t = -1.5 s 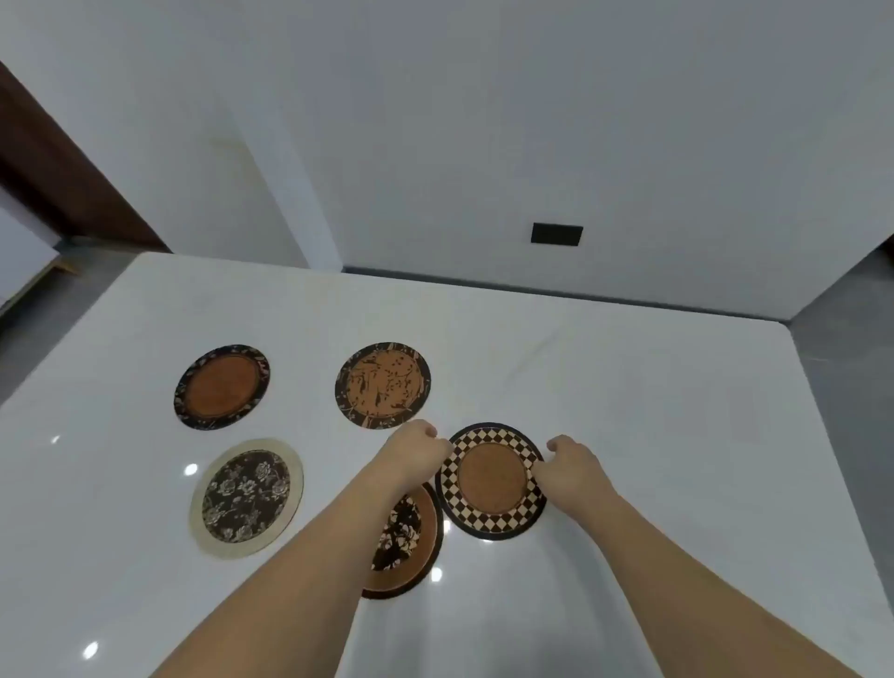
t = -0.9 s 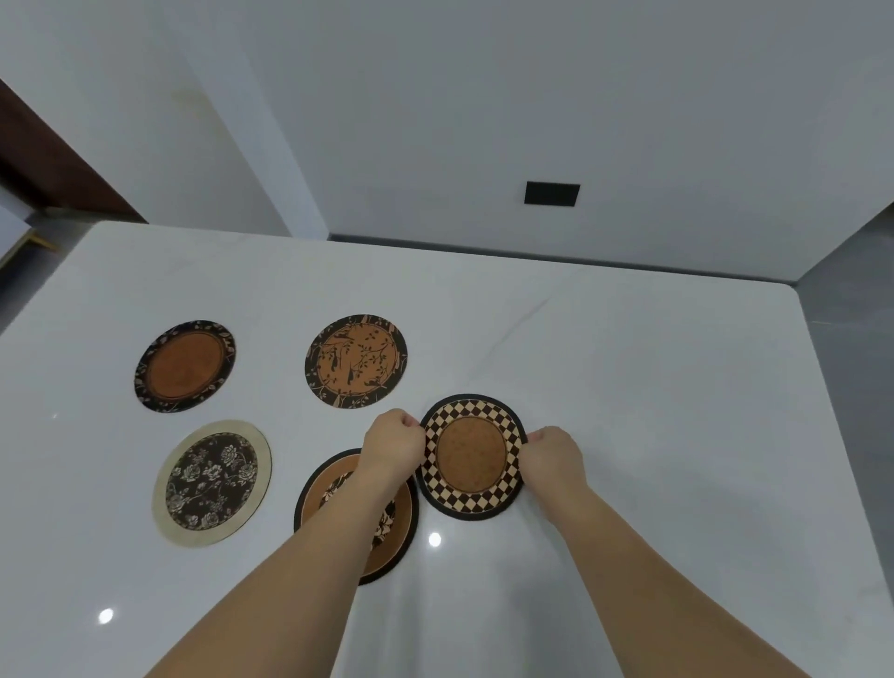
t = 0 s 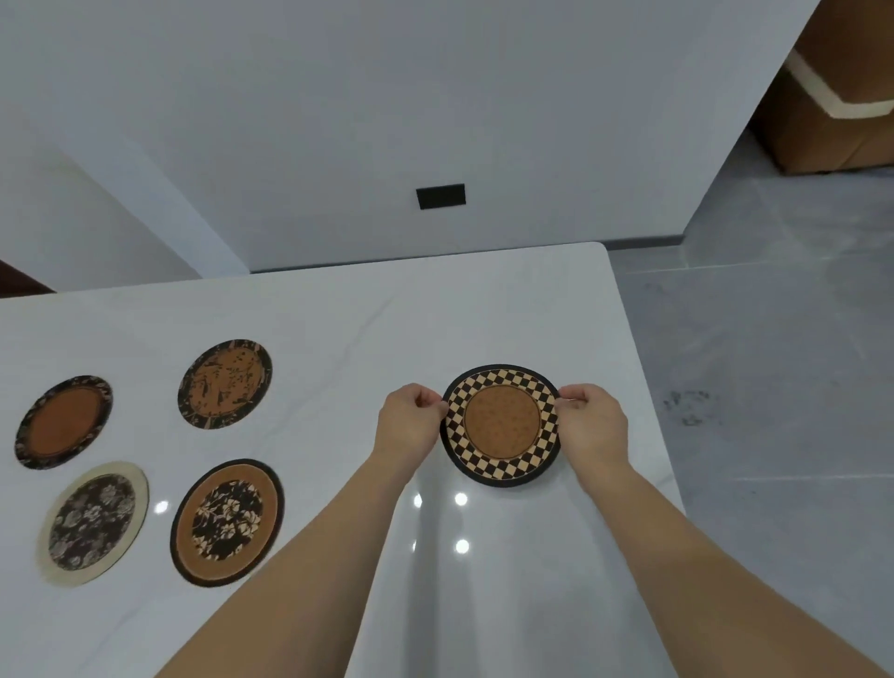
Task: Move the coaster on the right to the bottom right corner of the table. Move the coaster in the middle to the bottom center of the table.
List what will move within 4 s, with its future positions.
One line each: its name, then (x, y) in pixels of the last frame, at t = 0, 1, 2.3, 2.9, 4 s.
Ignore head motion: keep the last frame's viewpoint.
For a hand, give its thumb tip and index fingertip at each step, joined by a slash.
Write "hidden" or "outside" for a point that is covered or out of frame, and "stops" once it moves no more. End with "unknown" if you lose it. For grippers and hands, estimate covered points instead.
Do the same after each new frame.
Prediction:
checkered-rim brown coaster: (501, 424) (589, 416) (588, 425) (590, 421) (620, 395)
left hand: (440, 404)/(444, 408) (540, 389)/(543, 381) (544, 391)/(545, 393) (544, 391)/(547, 388) (192, 515)/(187, 530)
right hand: (567, 400)/(558, 389) (654, 410)/(674, 387) (661, 418)/(652, 412) (656, 416)/(655, 408) (282, 476)/(275, 485)

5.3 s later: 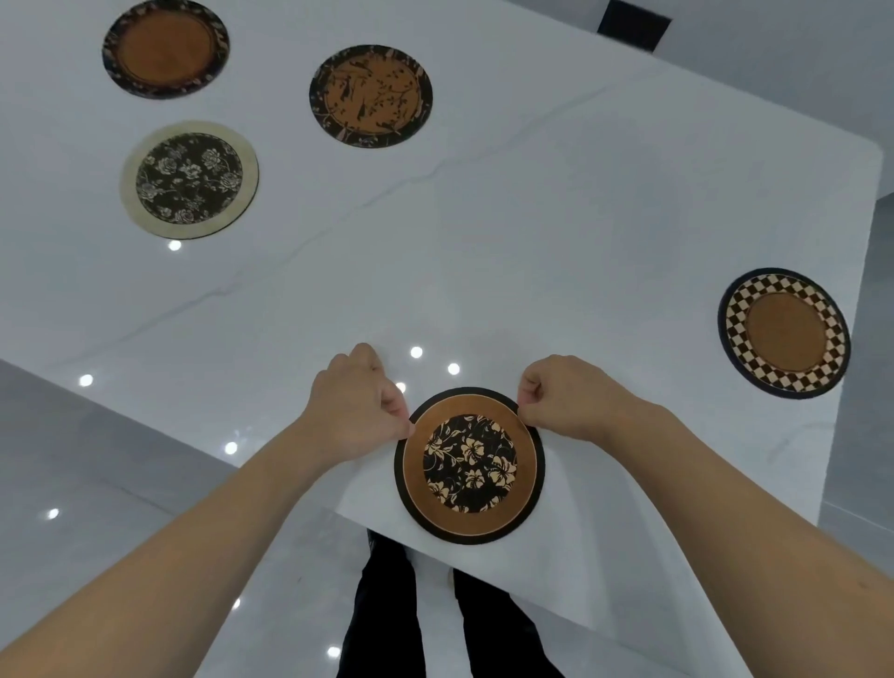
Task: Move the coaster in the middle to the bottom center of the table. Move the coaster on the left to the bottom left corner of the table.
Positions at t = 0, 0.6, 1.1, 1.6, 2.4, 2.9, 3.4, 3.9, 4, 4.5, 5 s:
left hand: (421, 425)/(408, 422) (420, 437)/(405, 433) (417, 442)/(402, 438) (352, 364)/(345, 322) outside outside outside outside outside outside (142, 153)/(153, 132)
right hand: (524, 411)/(523, 410) (522, 427)/(521, 426) (522, 433)/(522, 431) (456, 349)/(456, 298) outside unknown

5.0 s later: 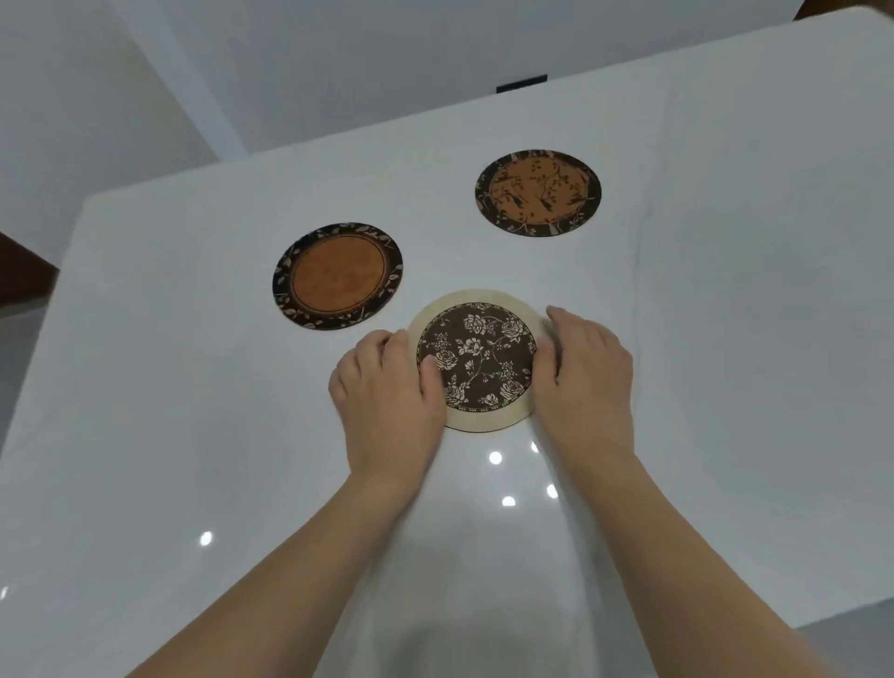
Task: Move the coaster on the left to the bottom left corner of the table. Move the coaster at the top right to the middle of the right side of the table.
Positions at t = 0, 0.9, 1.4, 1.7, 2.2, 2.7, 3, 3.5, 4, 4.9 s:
cream-rimmed floral coaster: (476, 359) (467, 444) (420, 609) (398, 647) (375, 654) (371, 655) (368, 654) outside hidden hidden
left hand: (424, 360)/(405, 340) (398, 398)/(406, 399) (335, 552)/(342, 548) (312, 578)/(317, 574) (284, 582)/(300, 569) (282, 581)/(299, 568) (281, 586)/(296, 574) outside unknown
right hand: (548, 339)/(546, 312) (545, 396)/(536, 385) (506, 527)/(491, 497) (482, 562)/(471, 528) (463, 564)/(459, 526) (464, 559)/(456, 523) (463, 559)/(459, 519) outside unknown

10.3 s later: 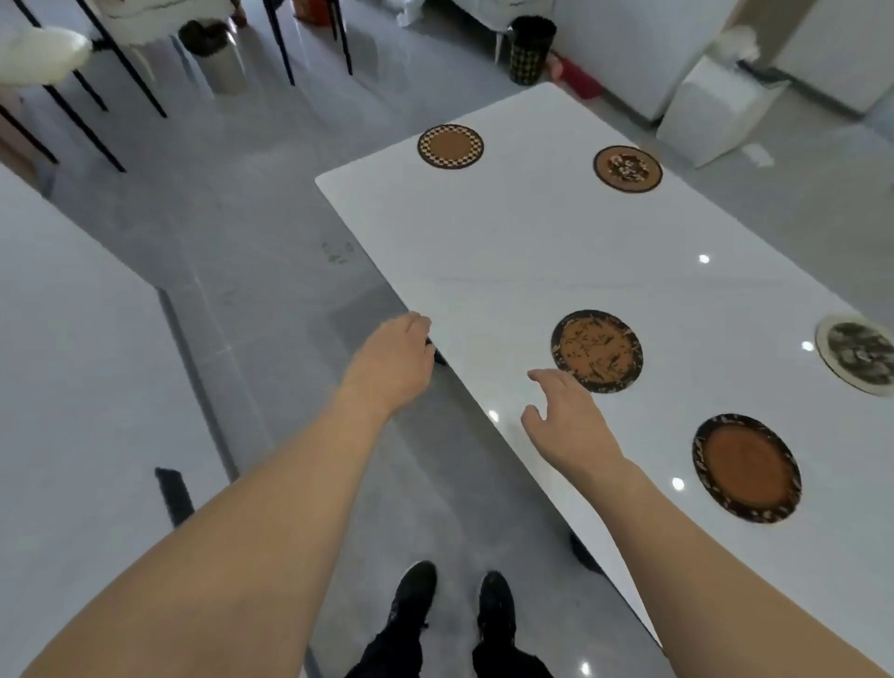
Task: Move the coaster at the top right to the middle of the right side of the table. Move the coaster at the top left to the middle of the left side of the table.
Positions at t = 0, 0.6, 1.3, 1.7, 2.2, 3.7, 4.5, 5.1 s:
plain brown coaster with dark leafy rim: (746, 467) (746, 467) (737, 472) (700, 490) (675, 525) (664, 555) stops
left hand: (429, 342)/(422, 321) (702, 407)/(700, 388) (706, 422)/(718, 424) (673, 440)/(682, 443) (649, 470)/(659, 475) (548, 373)/(549, 351) (170, 229)/(156, 214) (243, 160)/(243, 150)
right hand: (532, 406)/(532, 370) (773, 503)/(781, 483) (796, 502)/(823, 511) (764, 521)/(790, 534) (742, 561)/(763, 569) (617, 422)/(627, 394) (260, 239)/(258, 212) (311, 177)/(321, 160)

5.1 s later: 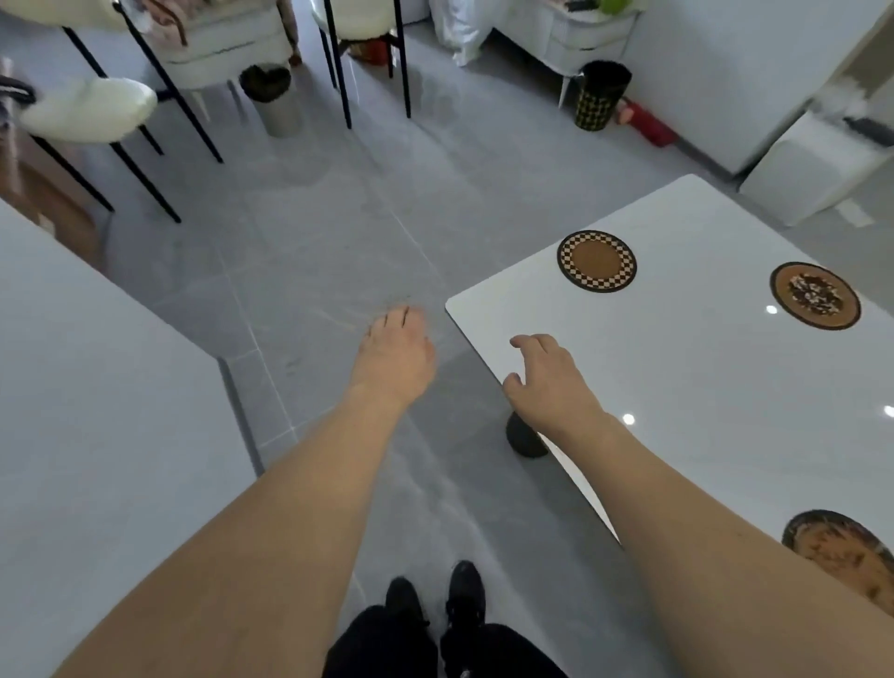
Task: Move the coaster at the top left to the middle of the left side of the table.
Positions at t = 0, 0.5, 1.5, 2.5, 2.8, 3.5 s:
brown bird-pattern coaster: (845, 556) (845, 556) (817, 545) (676, 416) (646, 438) (617, 456)
left hand: (420, 340)/(412, 319) (638, 351)/(640, 332) (799, 492)/(787, 489) (650, 380)/(650, 371) (624, 396)/(624, 391) (587, 417)/(594, 409)
right hand: (516, 375)/(517, 340) (715, 436)/(733, 416) (875, 583)/(883, 596) (730, 442)/(743, 444) (703, 460)/(703, 462) (670, 472)/(659, 470)

